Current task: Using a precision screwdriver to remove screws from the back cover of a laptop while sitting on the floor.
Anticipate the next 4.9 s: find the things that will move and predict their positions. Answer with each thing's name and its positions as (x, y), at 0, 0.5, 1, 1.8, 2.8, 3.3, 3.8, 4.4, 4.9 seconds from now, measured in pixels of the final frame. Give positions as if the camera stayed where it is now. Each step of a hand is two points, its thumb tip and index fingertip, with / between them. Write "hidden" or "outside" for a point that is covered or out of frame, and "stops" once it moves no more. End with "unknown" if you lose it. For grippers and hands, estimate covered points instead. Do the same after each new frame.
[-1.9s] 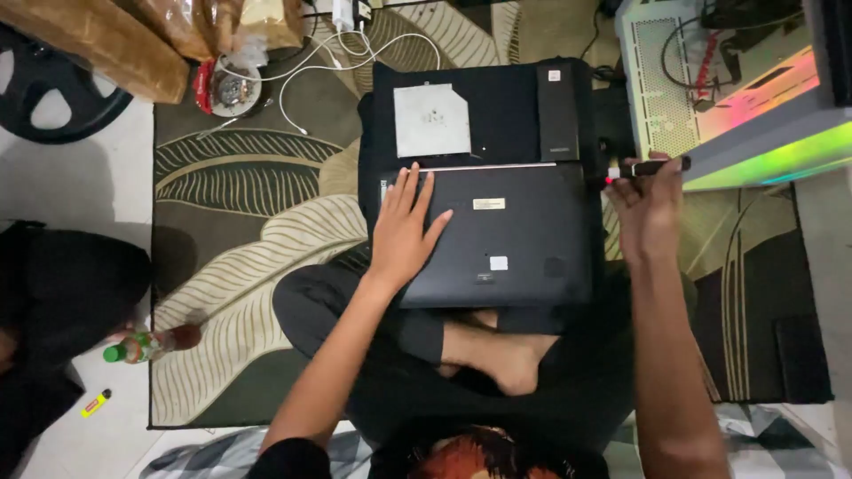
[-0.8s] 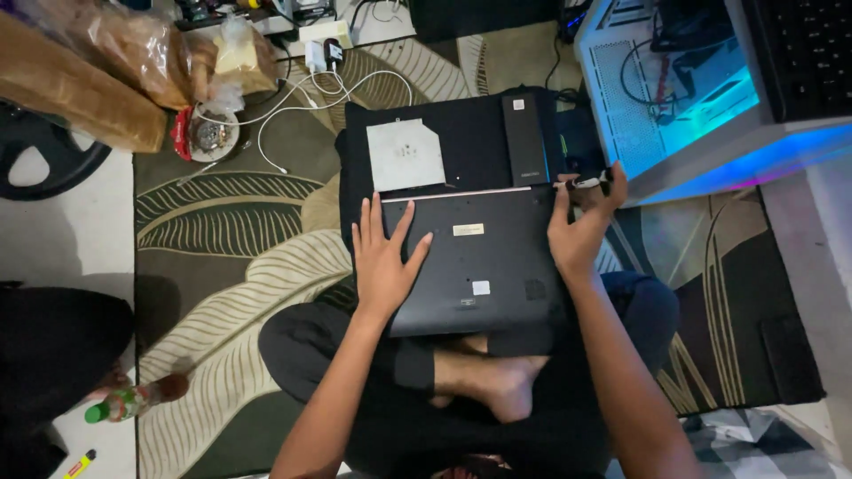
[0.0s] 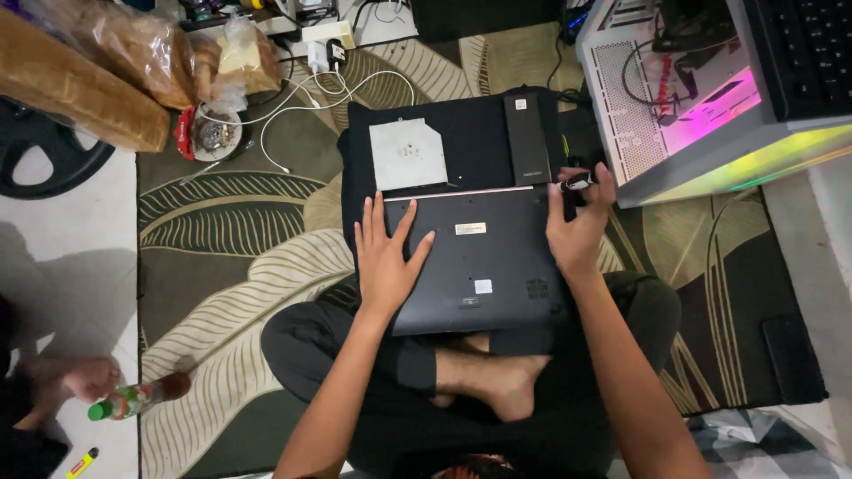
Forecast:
black and white precision screwdriver: (578, 181) (580, 179) (577, 179) (494, 180) (476, 190) (473, 193) (440, 183) (401, 196) (401, 196)
right hand: (554, 184)/(606, 160) (550, 183)/(608, 163) (556, 184)/(613, 161) (479, 194)/(511, 153) (462, 205)/(479, 169) (462, 205)/(473, 172) (430, 196)/(452, 156) (391, 208)/(391, 175) (393, 208)/(395, 175)

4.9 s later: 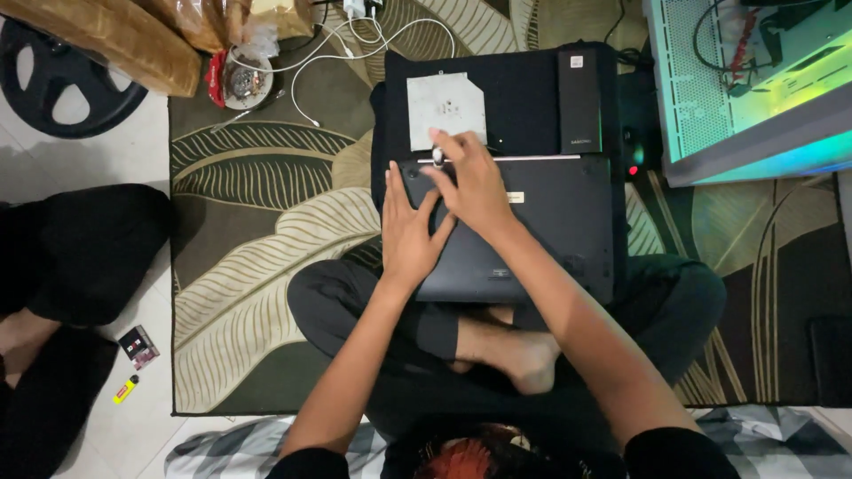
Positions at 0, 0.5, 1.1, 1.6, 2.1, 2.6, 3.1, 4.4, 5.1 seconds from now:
black and white precision screwdriver: (438, 156) (405, 138) (394, 156) (508, 178) (614, 192) (692, 222) (647, 245) (665, 255) (630, 293)
left hand: (454, 213)/(441, 189) (456, 212)/(441, 182) (455, 214)/(430, 174) (456, 214)/(444, 179) (528, 240)/(534, 204) (546, 243)/(545, 204) (595, 280)/(600, 232) (601, 274)/(602, 224) (589, 264)/(585, 223)
right hand: (427, 169)/(433, 132) (399, 156)/(399, 109) (392, 166)/(377, 132) (477, 183)/(517, 159) (584, 197)/(666, 172) (647, 217)/(761, 214) (622, 250)/(681, 228) (636, 257)/(692, 246) (606, 290)/(642, 270)

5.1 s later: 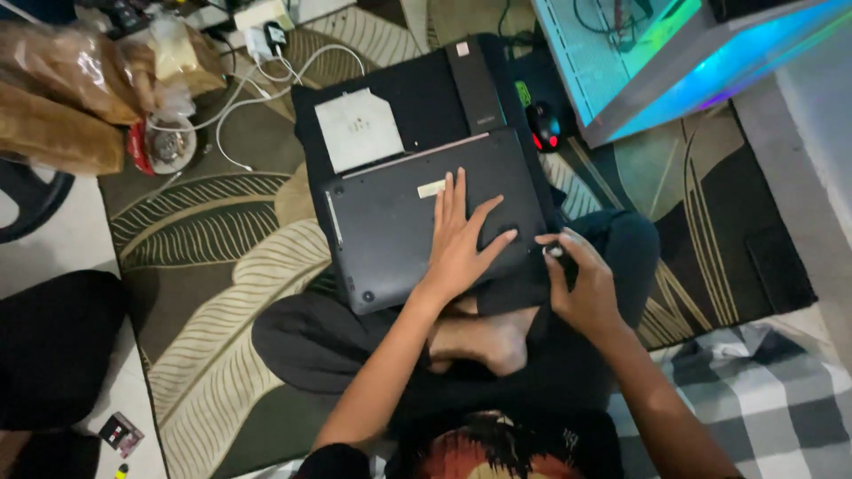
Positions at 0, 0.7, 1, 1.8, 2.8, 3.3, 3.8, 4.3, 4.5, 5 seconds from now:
black and white precision screwdriver: (555, 251) (557, 244) (562, 240) (511, 260) (501, 261) (507, 225) (459, 218) (449, 238) (445, 236) (438, 238)
left hand: (515, 234)/(502, 198) (431, 225)/(428, 194) (434, 223)/(429, 191) (433, 221)/(428, 186) (432, 223)/(425, 189) (431, 223)/(425, 190) stops
right hand: (537, 254)/(557, 228) (542, 257)/(568, 229) (543, 250)/(578, 223) (495, 268)/(524, 242) (492, 273)/(506, 247) (494, 238)/(517, 231) (452, 229)/(468, 194) (439, 238)/(443, 218) (435, 245)/(441, 226) (433, 243)/(431, 228)

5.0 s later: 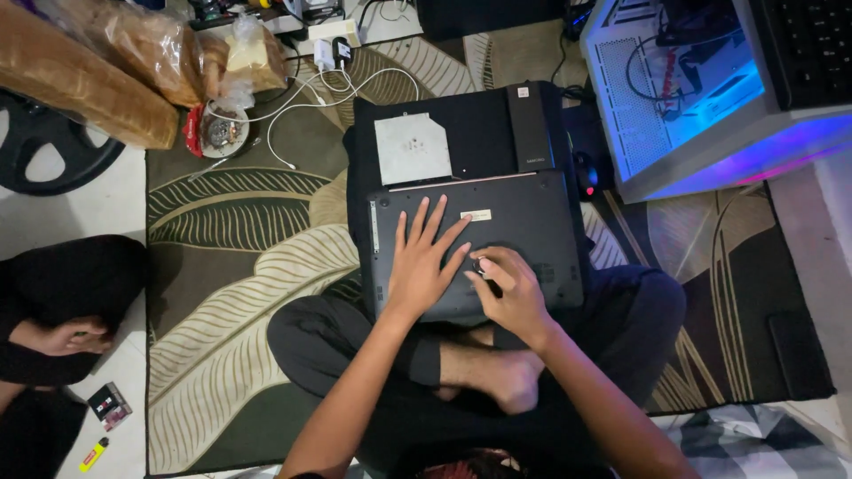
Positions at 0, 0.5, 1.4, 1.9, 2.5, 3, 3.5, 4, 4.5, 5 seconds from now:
black and white precision screwdriver: (479, 267) (487, 269) (466, 311) (466, 309) (460, 313) (431, 295) (396, 305) (374, 320) (387, 311) (386, 310)
left hand: (468, 246)/(471, 218) (468, 247)/(450, 203) (470, 248)/(458, 212) (470, 247)/(458, 211) (466, 250)/(457, 215) (386, 277)/(404, 196) (384, 276)/(404, 194) (386, 279)/(404, 197) (384, 278)/(404, 197) (387, 278)/(387, 204)
right hand: (470, 271)/(478, 257) (474, 272)/(487, 256) (448, 318)/(463, 307) (449, 320)/(456, 313) (455, 318)/(453, 310) (423, 308)/(444, 278) (392, 319)/(401, 296) (377, 328)/(354, 325) (374, 326)/(357, 318) (378, 321)/(359, 313)

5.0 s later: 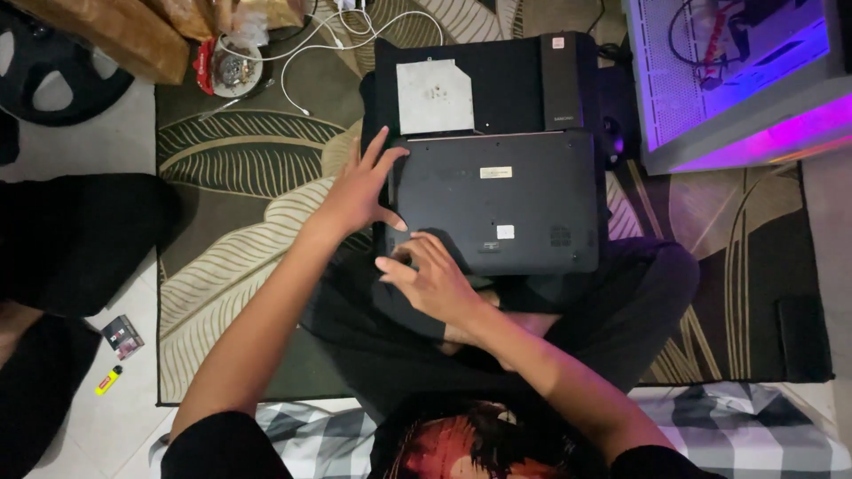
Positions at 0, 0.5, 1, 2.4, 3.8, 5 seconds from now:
black and white precision screwdriver: (401, 259) (424, 196) (383, 203) (519, 160) (573, 151) (650, 154)
silver laptop optical drive: (434, 96) (434, 96) (434, 96) (434, 96) (427, 88) (512, 208)
left hand: (401, 231)/(407, 154) (401, 230)/(410, 160) (395, 241)/(404, 161) (419, 171)/(400, 140) (386, 53)/(398, 49) (505, 218)/(503, 206)
right hand: (391, 270)/(374, 259) (407, 213)/(439, 171) (380, 208)/(375, 171) (499, 157)/(510, 147) (560, 149)/(562, 141) (620, 152)/(694, 148)

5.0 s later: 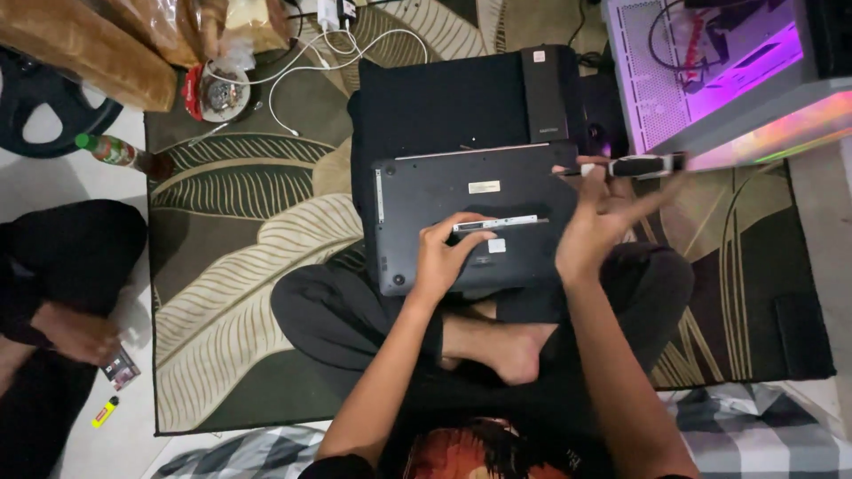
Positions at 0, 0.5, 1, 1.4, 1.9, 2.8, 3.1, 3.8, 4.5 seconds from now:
black and white precision screwdriver: (631, 166) (564, 197) (561, 200) (517, 218) (533, 211) (531, 210) (524, 212) (529, 201) (539, 193)
right hand: (601, 165)/(673, 160) (543, 212)/(618, 175) (540, 214)/(611, 177) (501, 230)/(529, 206) (518, 221)/(550, 198) (507, 220)/(543, 190) (509, 223)/(532, 190) (511, 220)/(544, 175) (520, 215)/(568, 168)

